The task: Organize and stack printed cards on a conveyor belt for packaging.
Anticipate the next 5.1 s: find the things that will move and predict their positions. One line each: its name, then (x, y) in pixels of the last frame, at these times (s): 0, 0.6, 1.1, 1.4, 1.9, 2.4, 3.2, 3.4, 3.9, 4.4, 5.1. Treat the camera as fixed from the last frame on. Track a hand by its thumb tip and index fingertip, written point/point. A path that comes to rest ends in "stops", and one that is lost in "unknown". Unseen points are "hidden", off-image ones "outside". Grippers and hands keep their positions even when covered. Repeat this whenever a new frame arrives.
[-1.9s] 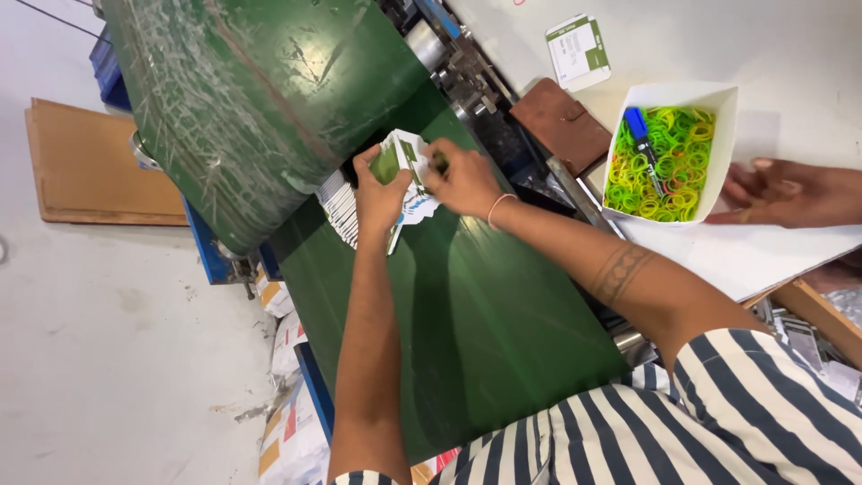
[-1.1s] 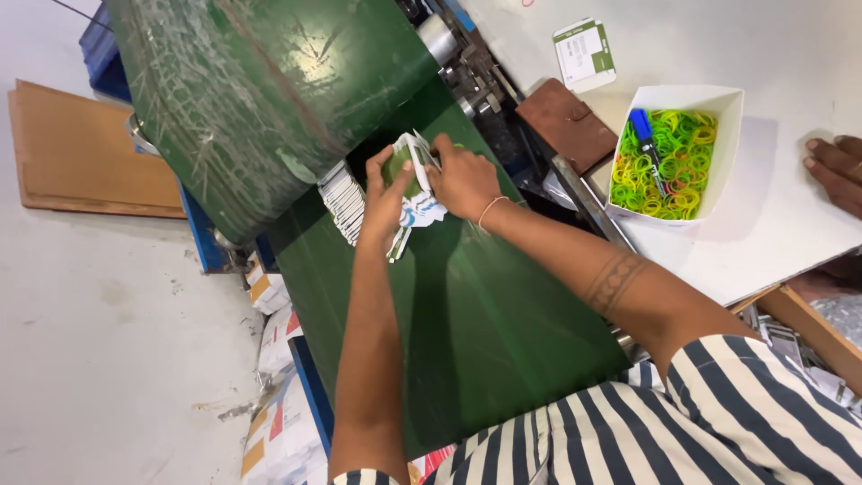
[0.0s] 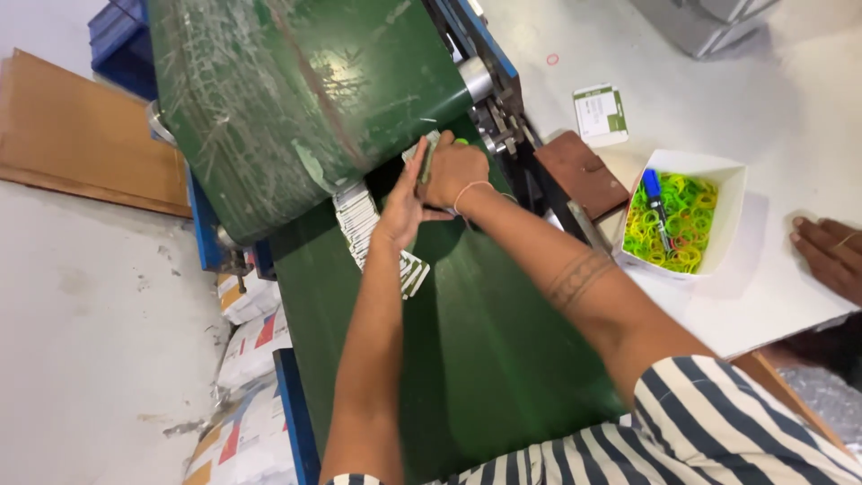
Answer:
stack of green-and-white printed cards: (424, 164) (802, 175) (806, 198) hidden hidden hidden hidden hidden hidden hidden hidden
stack of green-and-white printed cards: (364, 236) (364, 236) (364, 236) (364, 236) (364, 236) (348, 262) (346, 258) (344, 260) (339, 226) (369, 291) (410, 194)
left hand: (413, 162)/(426, 140) (491, 268)/(472, 243) (490, 275)/(484, 257) (476, 295)/(476, 284) (356, 329)/(341, 313) (360, 285)/(329, 276) (364, 293)/(334, 278) (361, 292)/(335, 281) (321, 224)/(318, 226) (381, 330)/(352, 292) (417, 183)/(392, 163)
right hand: (421, 192)/(452, 150) (767, 189)/(787, 182) (777, 214)/(851, 202) unknown

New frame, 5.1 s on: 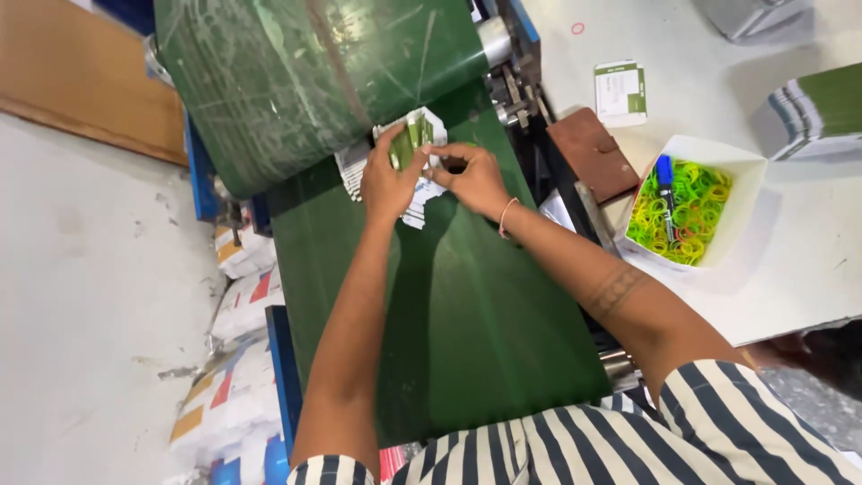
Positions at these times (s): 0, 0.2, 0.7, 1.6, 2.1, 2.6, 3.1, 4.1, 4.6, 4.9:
stack of green-and-white printed cards: (415, 159) (412, 157) (415, 160) (421, 163) (432, 165) stops
left hand: (423, 147)/(398, 124) (423, 150)/(398, 123) (424, 151)/(399, 124) (418, 156)/(403, 124) (421, 165)/(413, 133) (420, 167)/(412, 137) (425, 170)/(418, 140) (459, 186)/(441, 137) (457, 184)/(441, 148) (457, 187)/(441, 162)
right hand: (427, 172)/(426, 150) (427, 168)/(430, 154) (425, 156)/(430, 156) (439, 194)/(435, 137) (439, 186)/(436, 117) (435, 193)/(442, 132) (444, 204)/(437, 167) (448, 194)/(448, 129) (451, 193)/(452, 144) (450, 199)/(445, 156)

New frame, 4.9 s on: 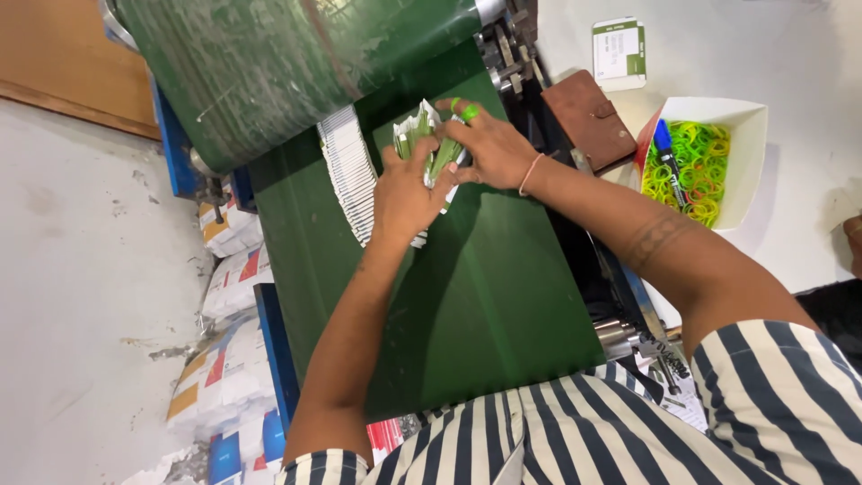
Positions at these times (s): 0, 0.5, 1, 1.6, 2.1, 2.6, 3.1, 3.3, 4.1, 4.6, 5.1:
stack of green-and-white printed cards: (428, 151) (418, 124) (420, 145) (425, 142) (423, 139) (429, 149) (437, 155) (438, 154) (457, 165) (453, 160) (449, 163)
left hand: (454, 169)/(435, 142) (442, 134)/(416, 94) (422, 137)/(378, 97) (413, 138)/(379, 110) (399, 139)/(383, 115) (408, 146)/(395, 118) (417, 154)/(405, 124) (422, 153)/(410, 122) (439, 135)/(436, 129) (441, 154)/(423, 121) (439, 162)/(420, 128)
right hand: (447, 182)/(439, 135) (444, 159)/(439, 87) (423, 193)/(425, 101) (423, 177)/(418, 126) (426, 175)/(423, 125) (434, 167)/(436, 128) (436, 169)/(447, 131) (436, 165)/(452, 134) (453, 146)/(461, 154) (450, 164)/(457, 143) (450, 173)/(467, 149)

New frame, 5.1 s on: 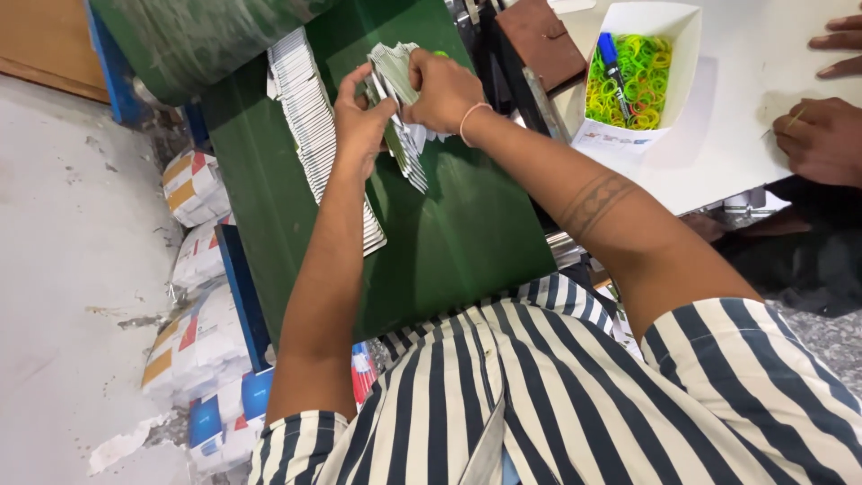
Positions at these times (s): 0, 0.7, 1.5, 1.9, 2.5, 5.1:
stack of green-and-white printed cards: (403, 105) (384, 55) (377, 51) (381, 61) (392, 53) hidden
long row of overlapping printed cards: (314, 139) (314, 139) (314, 139) (314, 139) (314, 139) (329, 269)
left hand: (392, 104)/(369, 65) (373, 49)/(338, 24) (363, 43)/(347, 23) (357, 42)/(335, 5) (386, 60)/(375, 7) (361, 339)/(373, 333)
right hand: (404, 116)/(421, 89) (383, 60)/(401, 37) (372, 46)/(387, 24) (412, 136)/(369, 46) (389, 117)/(382, 21) unknown

